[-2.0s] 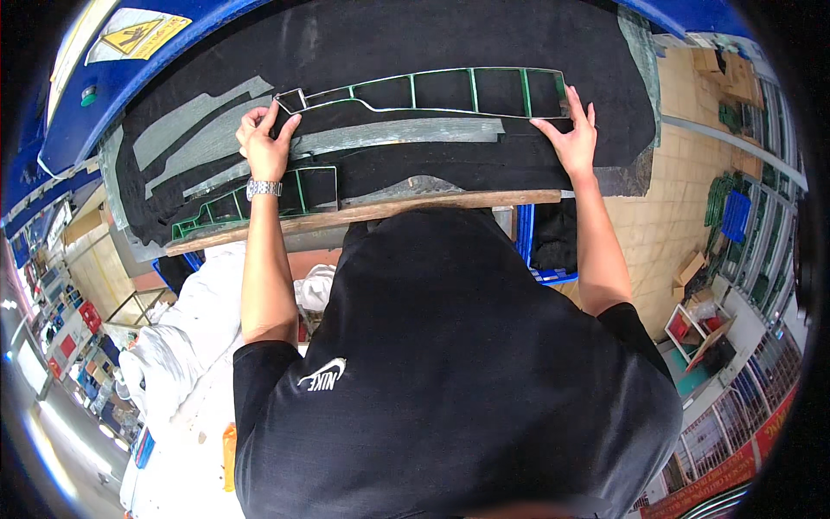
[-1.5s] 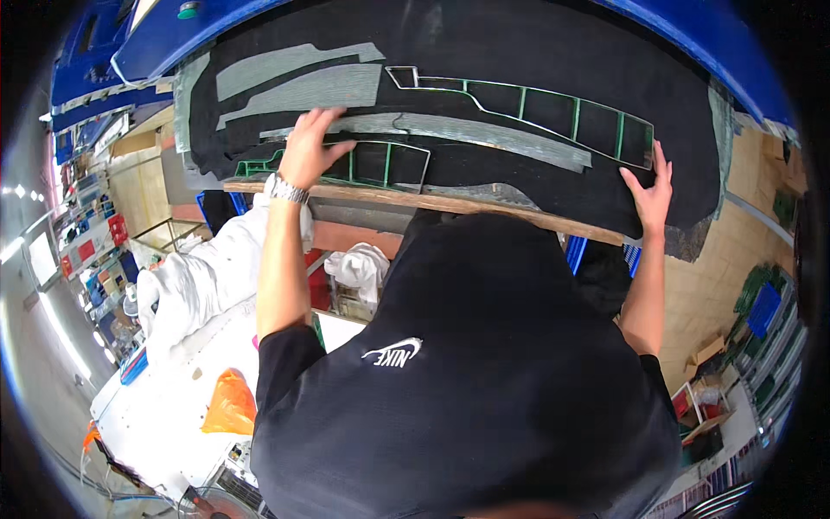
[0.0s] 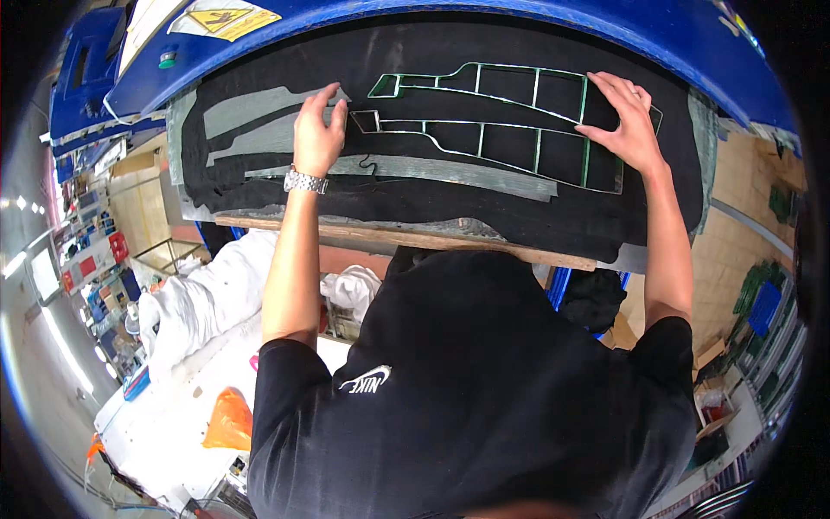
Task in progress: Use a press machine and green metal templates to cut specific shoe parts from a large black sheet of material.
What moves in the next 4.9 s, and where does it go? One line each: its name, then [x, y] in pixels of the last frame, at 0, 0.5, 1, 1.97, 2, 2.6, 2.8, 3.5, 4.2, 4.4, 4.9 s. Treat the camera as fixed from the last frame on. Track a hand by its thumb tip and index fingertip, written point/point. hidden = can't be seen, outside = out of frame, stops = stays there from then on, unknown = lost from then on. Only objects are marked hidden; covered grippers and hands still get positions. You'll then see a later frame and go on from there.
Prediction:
wide green metal cutting template: [495, 144] [495, 144] [495, 144] [495, 144] [495, 144] [495, 144] [495, 144] [495, 144] [475, 158] [454, 144] [513, 246]
narrow green metal cutting template: [512, 87] [493, 92] [499, 102] stops
large black sheet of material: [441, 123] [441, 123] [441, 123] [439, 108] [436, 100] [415, 53] [417, 46] [422, 63] [435, 100] stops
sliding press table with wooden edge: [428, 188] [428, 188] [428, 188] [434, 157] [431, 153] [397, 85] [393, 81] [407, 115] [414, 195] stops
left hand: [344, 102]/[339, 86] [349, 119]/[352, 106] [342, 122]/[344, 108] [426, 188]/[422, 172] [434, 191]/[431, 174] [455, 122]/[450, 104] [457, 119]/[451, 100] [446, 162]/[437, 149] [361, 150]/[363, 137] [392, 137]/[391, 130] [408, 124]/[401, 124]
right hand: [588, 127]/[591, 75] [566, 125]/[565, 75] [630, 117]/[633, 113] [618, 102]/[620, 92] [614, 81]/[614, 74] [549, 136]/[562, 123] [551, 141]/[562, 122] [537, 181]/[549, 167] [508, 186]/[520, 186] [517, 184]/[526, 180] [539, 274]/[543, 275]

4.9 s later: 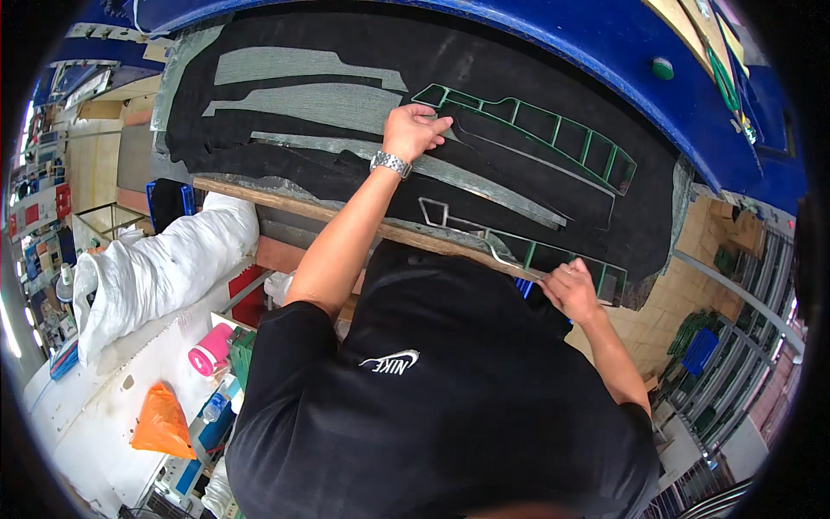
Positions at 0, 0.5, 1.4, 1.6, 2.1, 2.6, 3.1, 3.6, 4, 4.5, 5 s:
wide green metal cutting template: [525, 253] [508, 238] stops
narrow green metal cutting template: [534, 126] [534, 126] [534, 126] [534, 126] [534, 126] [520, 108] [528, 104] [545, 193] stops
wide black cut shoe part: [538, 171] [537, 166] [337, 105] [316, 155] [306, 147] stops
narrow black cut shoe part: hidden hidden hidden hidden hidden hidden hidden [524, 125] [487, 114] [548, 58] [316, 107]
left hand: [451, 120]/[438, 120] [467, 133]/[463, 129] [369, 211]/[372, 193] [314, 241]/[317, 227] [285, 229]/[284, 224] [466, 126]/[467, 123] [441, 116]/[432, 105] [426, 100]/[415, 92] [462, 98]/[459, 89] [568, 131]/[565, 98] [331, 200]/[334, 192]
right hand: [543, 282]/[548, 282] [526, 230]/[533, 193] outside [347, 3]/[352, 1] [479, 94]/[481, 56] [542, 128]/[537, 100] [549, 119]/[543, 102] [561, 216]/[558, 185] [502, 130]/[503, 87] outside outside

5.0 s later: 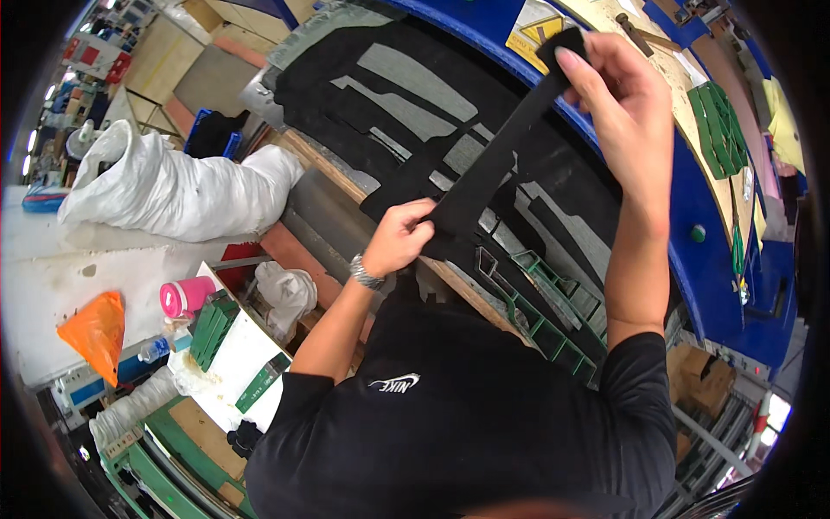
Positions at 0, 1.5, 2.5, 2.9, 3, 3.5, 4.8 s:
wide black cut shoe part: [418, 166] [394, 133] [320, 319] [289, 419] [284, 430] [300, 430] [309, 413]
narrow black cut shoe part: [499, 153] [406, 119] [308, 311] [286, 416] [282, 429] [302, 434] [332, 443]
left hand: [431, 226]/[437, 221] [410, 160]/[408, 121] [380, 304]/[382, 298] [358, 398]/[362, 388] [360, 409]/[363, 398] [343, 409]/[343, 401] [361, 425]/[363, 418]
right hand: [559, 60]/[564, 58] [434, 73]/[447, 62] [223, 335]/[202, 332] [198, 438]/[187, 436] [201, 449]/[192, 444] [254, 449]/[251, 447] [336, 333]/[335, 318]

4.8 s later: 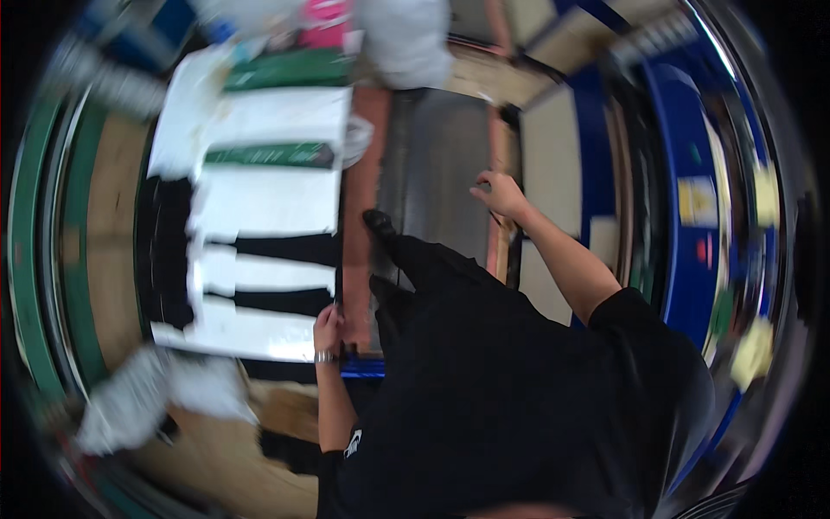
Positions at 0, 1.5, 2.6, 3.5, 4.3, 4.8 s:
narrow green metal cutting template: hidden [629, 331] [610, 324] [610, 322] [611, 302] [605, 299]
sliding press table with wooden edge: [629, 208] [604, 262] [597, 246] stops
left hand: [335, 306]/[338, 303] [585, 240]/[600, 233] [601, 245]/[604, 240] [596, 247]/[598, 242] [605, 232]/[604, 230] [594, 242]/[600, 233]
right hand: [473, 195]/[478, 186] [599, 336]/[599, 336] [616, 345]/[618, 344] [609, 353]/[614, 352] [608, 334]/[609, 339] [591, 328]/[602, 325]

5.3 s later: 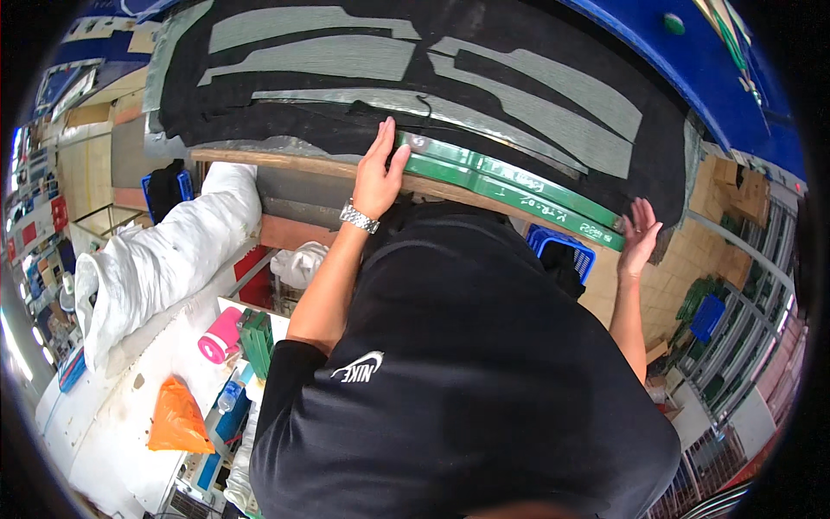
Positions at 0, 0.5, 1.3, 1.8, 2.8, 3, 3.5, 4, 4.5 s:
wide green metal cutting template: [508, 174] [507, 175] [451, 165] [356, 179] [284, 370] [297, 369] [305, 365] [307, 362] [303, 369]
narrow green metal cutting template: [506, 193] [504, 193] [463, 175] [374, 186] [292, 364] [306, 365] [314, 363] [316, 362] [312, 370]
left hand: [407, 150]/[391, 121] [402, 151]/[395, 125] [444, 205]/[438, 191] [380, 232]/[374, 216] [365, 358]/[369, 352] [371, 353]/[376, 346] [350, 356]/[357, 347] [336, 369]/[341, 361] [278, 355]/[284, 348]
right hand: [651, 221]/[638, 195] [600, 184]/[607, 173] [534, 183]/[526, 183] [499, 184]/[486, 178] [292, 349]/[293, 346] [307, 359]/[308, 355] [316, 355]/[318, 352] [315, 354]/[315, 347] [269, 281]/[268, 272]

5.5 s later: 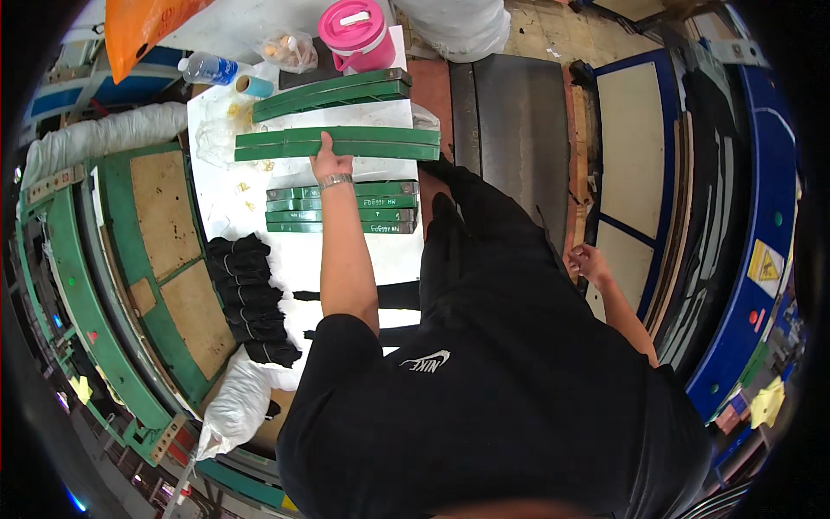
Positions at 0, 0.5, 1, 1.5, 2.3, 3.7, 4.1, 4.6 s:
pair of long green metal templates: [337, 144] [485, 160] [662, 230] [654, 234] [649, 242] [636, 248] stops
large black sheet of material: [707, 221] [707, 221] [699, 289] [694, 286] [686, 270] [676, 250] [681, 237] [678, 254]
sliding press table with wooden edge: [685, 227] [685, 227] [673, 275] [653, 269] [614, 238] stops
left hand: [329, 128]/[319, 129] [476, 134]/[474, 128] [685, 215]/[680, 202] [677, 223]/[672, 215] [675, 227]/[660, 235] [702, 109]/[696, 91] [685, 87]/[685, 70] [676, 77]/[672, 59]
right hand: [569, 254]/[570, 259] [599, 297]/[600, 297] [625, 352]/[624, 354] [625, 354]/[623, 357] [646, 380]/[641, 375] [646, 369]/[643, 371] [635, 372]/[632, 375] [632, 372]/[627, 375]

